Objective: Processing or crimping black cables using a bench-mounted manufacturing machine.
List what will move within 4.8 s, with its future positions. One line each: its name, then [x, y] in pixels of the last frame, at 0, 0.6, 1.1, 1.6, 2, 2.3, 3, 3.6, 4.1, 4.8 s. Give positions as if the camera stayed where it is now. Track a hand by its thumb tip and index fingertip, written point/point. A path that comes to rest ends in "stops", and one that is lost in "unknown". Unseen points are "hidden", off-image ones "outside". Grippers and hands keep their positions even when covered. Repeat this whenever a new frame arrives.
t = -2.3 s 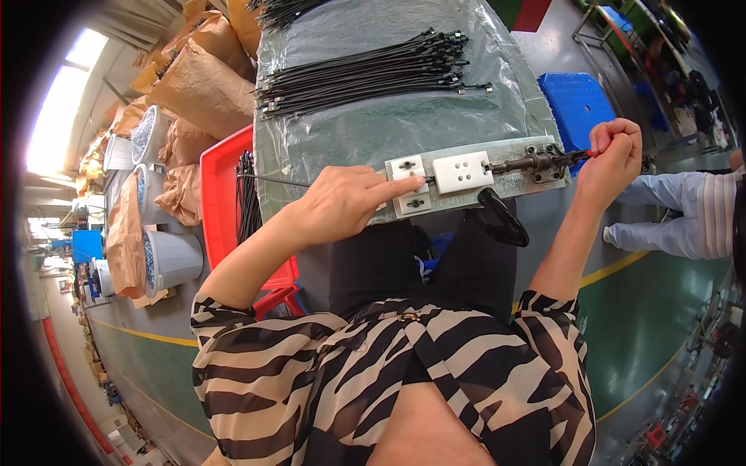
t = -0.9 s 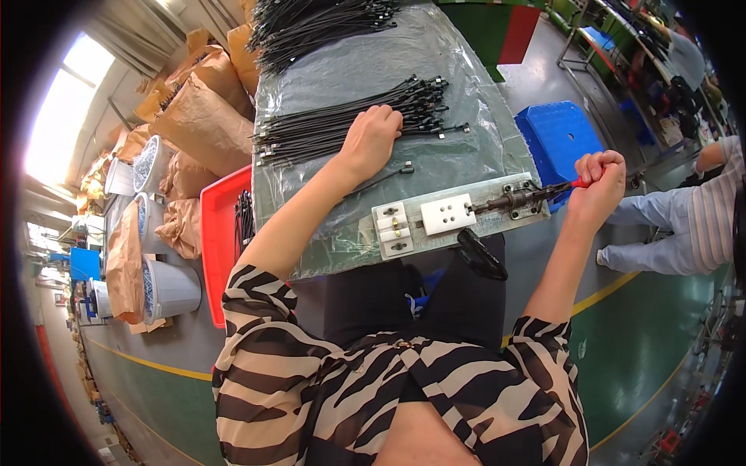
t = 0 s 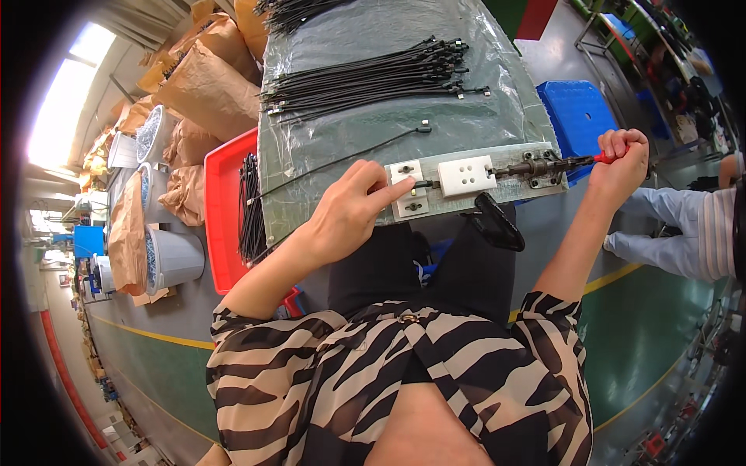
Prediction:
red-handled toggle clamp lever: [597, 158] [568, 161] [592, 144] [599, 141] [598, 150] [593, 156] [578, 164] [590, 149] [596, 156] [596, 160]
black cable with metal ends: [332, 212] [331, 211] [328, 172] [346, 164] [346, 164] [346, 164] [346, 164] hidden hidden hidden
black cable with metal ends: hidden hidden hidden hidden [339, 153] [327, 201] [313, 202] [334, 157] hidden hidden
left hand: [378, 198]/[416, 183] [377, 198]/[417, 186] [352, 164]/[383, 139] [420, 77]/[423, 70] [389, 139]/[422, 123] [363, 197]/[402, 183] [363, 209]/[409, 191] [379, 147]/[393, 133] [408, 81]/[408, 78] [363, 203]/[400, 189]
right hand: [626, 140]/[626, 135] [580, 137]/[572, 131] [617, 120]/[611, 121] [624, 118]/[621, 118] [625, 127]/[621, 127] [620, 133]/[617, 130] [595, 139]/[587, 134] [614, 121]/[609, 120] [621, 129]/[615, 126] [623, 136]/[625, 134]

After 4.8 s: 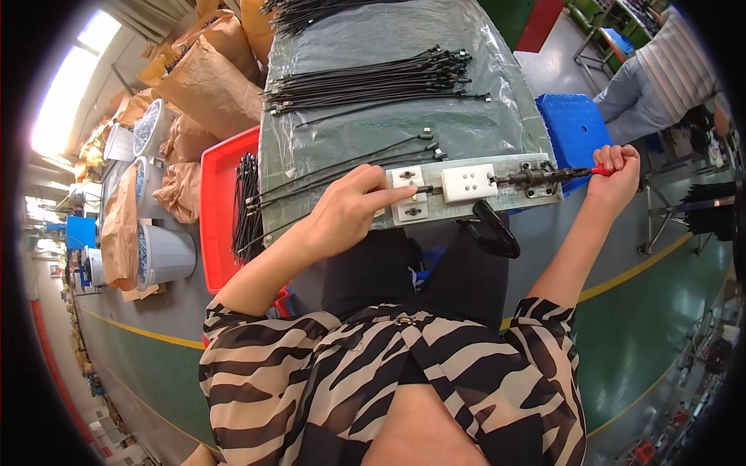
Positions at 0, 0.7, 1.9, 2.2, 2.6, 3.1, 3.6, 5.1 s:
red-handled toggle clamp lever: [596, 171] [532, 169] [609, 179] [599, 177] [587, 175] [565, 174] [599, 167] [588, 175]
black cable with metal ends: [332, 207] [319, 217] hidden hidden hidden hidden hidden hidden
black cable with metal ends: hidden hidden [368, 106] [340, 218] [328, 217] [333, 218] [337, 183] hidden
black cable with metal ends: [390, 101] [390, 101] [390, 101] [390, 101] [390, 101] [390, 101] hidden [336, 211]
left hand: [376, 201]/[414, 190] [362, 215]/[401, 197] [451, 105]/[456, 100] [397, 203]/[416, 191] [381, 204]/[412, 194] [379, 207]/[416, 198] [371, 178]/[405, 160] [383, 209]/[421, 198]
right hand: [622, 150]/[624, 148] [545, 155]/[535, 157] [636, 153]/[632, 155] unknown

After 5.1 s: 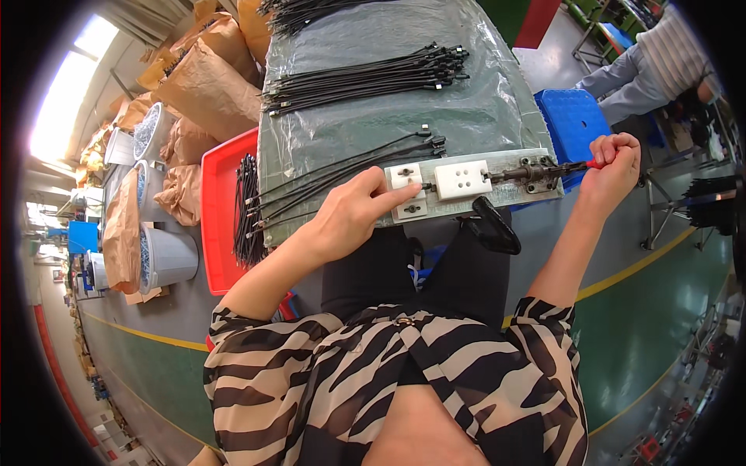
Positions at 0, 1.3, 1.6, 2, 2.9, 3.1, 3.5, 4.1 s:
red-handled toggle clamp lever: [590, 164] [610, 142] [606, 149] [593, 156] [604, 144] [604, 138] [604, 147] [597, 157]
black cable with metal ends: hidden [367, 67] [351, 112] [337, 199] [348, 149] [353, 137] hidden hidden
black cable with metal ends: hidden hidden hidden hidden hidden hidden [365, 72] [340, 194]
left hand: [378, 202]/[417, 190] [408, 62]/[409, 56] [391, 99]/[414, 88] [378, 191]/[414, 178] [372, 153]/[406, 133] [401, 116]/[422, 101] [401, 67]/[403, 62] [376, 189]/[408, 176]
right hand: [616, 143]/[614, 139] [633, 123]/[632, 118] [631, 126]/[630, 125] [622, 136]/[621, 132] [626, 122]/[624, 121] [628, 118]/[627, 116] [630, 123]/[627, 123] [624, 134]/[624, 132]

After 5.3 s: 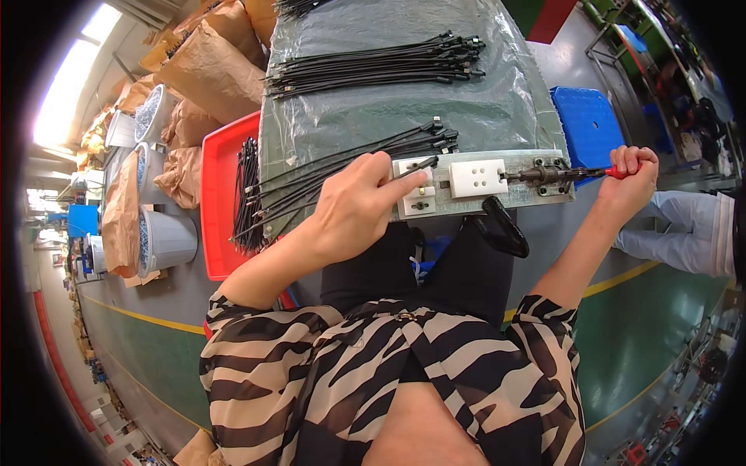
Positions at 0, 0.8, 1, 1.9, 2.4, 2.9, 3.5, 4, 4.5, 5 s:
red-handled toggle clamp lever: [610, 171] [610, 170] [613, 169] [543, 165] [638, 178] [638, 178] [624, 173] [619, 167] [603, 163] [608, 159]
black cable with metal ends: [332, 199] [324, 192] [325, 183] [326, 199] [366, 164] hidden hidden hidden hidden hidden
black cable with metal ends: hidden hidden hidden hidden hidden [385, 71] [362, 185] [362, 184] [356, 183] [345, 176]
left hand: [387, 198]/[418, 176] [383, 204]/[421, 178] [386, 201]/[426, 178] [379, 198]/[422, 188] [402, 171]/[440, 151] [430, 75]/[430, 68] [398, 185]/[444, 169] [407, 188]/[449, 175] [400, 188]/[443, 175] [388, 179]/[431, 158]
right hand: [638, 152]/[639, 150] [639, 150]/[639, 149] [642, 150]/[642, 149] [550, 154]/[542, 156] [665, 160]/[666, 159] [665, 159]/[668, 156] [648, 154]/[651, 158] [646, 150]/[646, 147] [624, 145]/[618, 139] [618, 142]/[612, 138]

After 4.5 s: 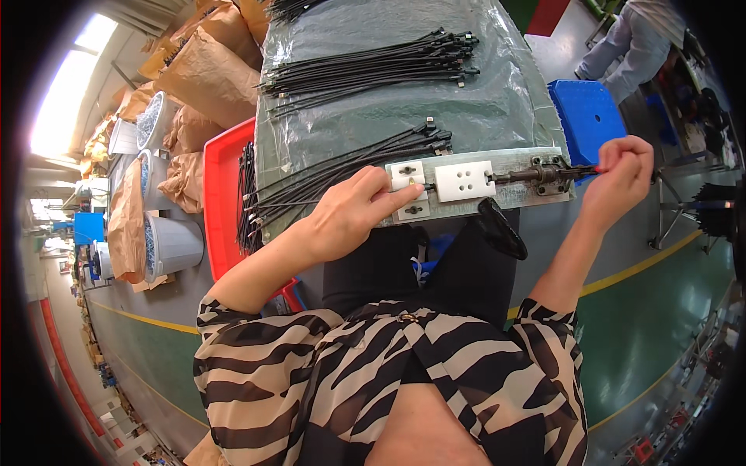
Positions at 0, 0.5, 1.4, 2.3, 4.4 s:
red-handled toggle clamp lever: [597, 169] [601, 166] [620, 167] [609, 175] [629, 190]
black cable with metal ends: [332, 202] [318, 197] hidden hidden hidden
black cable with metal ends: hidden hidden [347, 78] [315, 216] hidden
left hand: [378, 203]/[420, 189] [361, 198]/[402, 175] [390, 79]/[413, 64] [355, 217]/[397, 198] [418, 78]/[423, 66]
right hand: [621, 149]/[614, 143] [612, 147]/[605, 142] [648, 144]/[647, 147] [633, 156]/[638, 163] [663, 163]/[662, 162]

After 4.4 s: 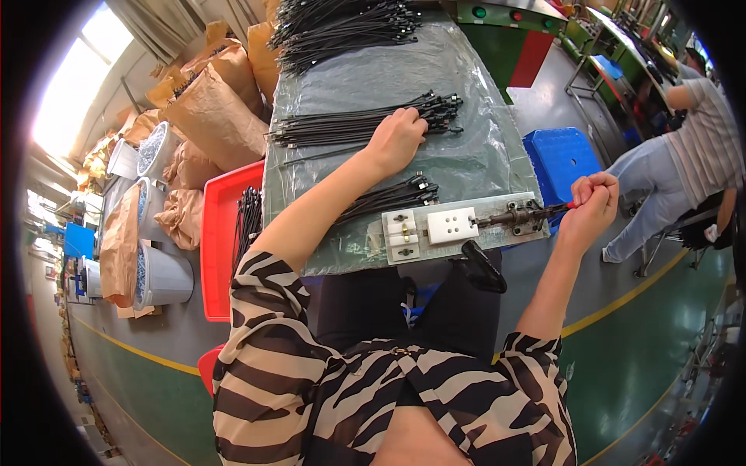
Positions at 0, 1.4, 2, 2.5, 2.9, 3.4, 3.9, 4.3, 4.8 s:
red-handled toggle clamp lever: [569, 206] [548, 212] [553, 216] [571, 213] [571, 213] [571, 212] [567, 211] [499, 210] [561, 210]
black cable with metal ends: [371, 135] [336, 245] [340, 248] hidden hidden hidden hidden hidden hidden
black cable with metal ends: [361, 148] [361, 148] [361, 148] [364, 151] [361, 167] [344, 250] [328, 243] [323, 244] [332, 229]
left hand: [421, 139]/[424, 130] [365, 248]/[408, 237] [371, 244]/[404, 229] [404, 156]/[408, 148] [398, 162]/[405, 156] [371, 246]/[405, 236] [365, 247]/[408, 235] [360, 247]/[403, 235] [359, 233]/[389, 216]
right hand: [595, 182]/[592, 181] [565, 190]/[560, 187] [569, 191]/[564, 193] [596, 189]/[593, 189] [594, 188]/[591, 187] [593, 192]/[593, 188] [590, 192]/[590, 188] [510, 196]/[505, 199] [578, 188]/[572, 188]

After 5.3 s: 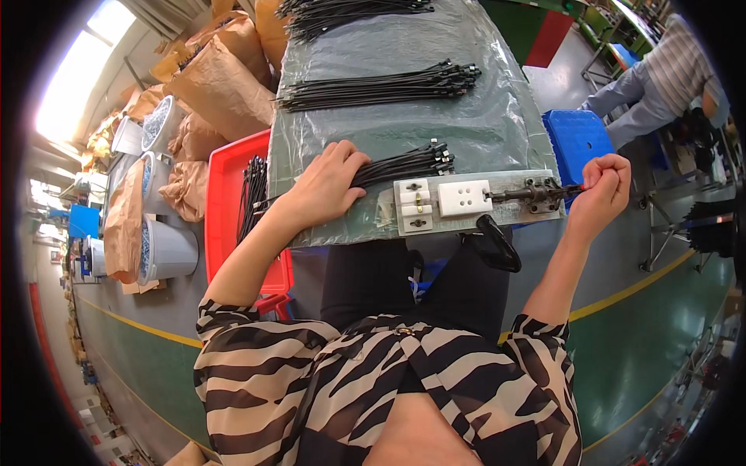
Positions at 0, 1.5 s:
red-handled toggle clamp lever: [583, 188] [414, 172]
bunch of black cables: [352, 177] [172, 208]
left hand: [363, 188]/[371, 158] [206, 153]/[204, 146]
right hand: [604, 166]/[599, 164] [433, 148]/[423, 150]

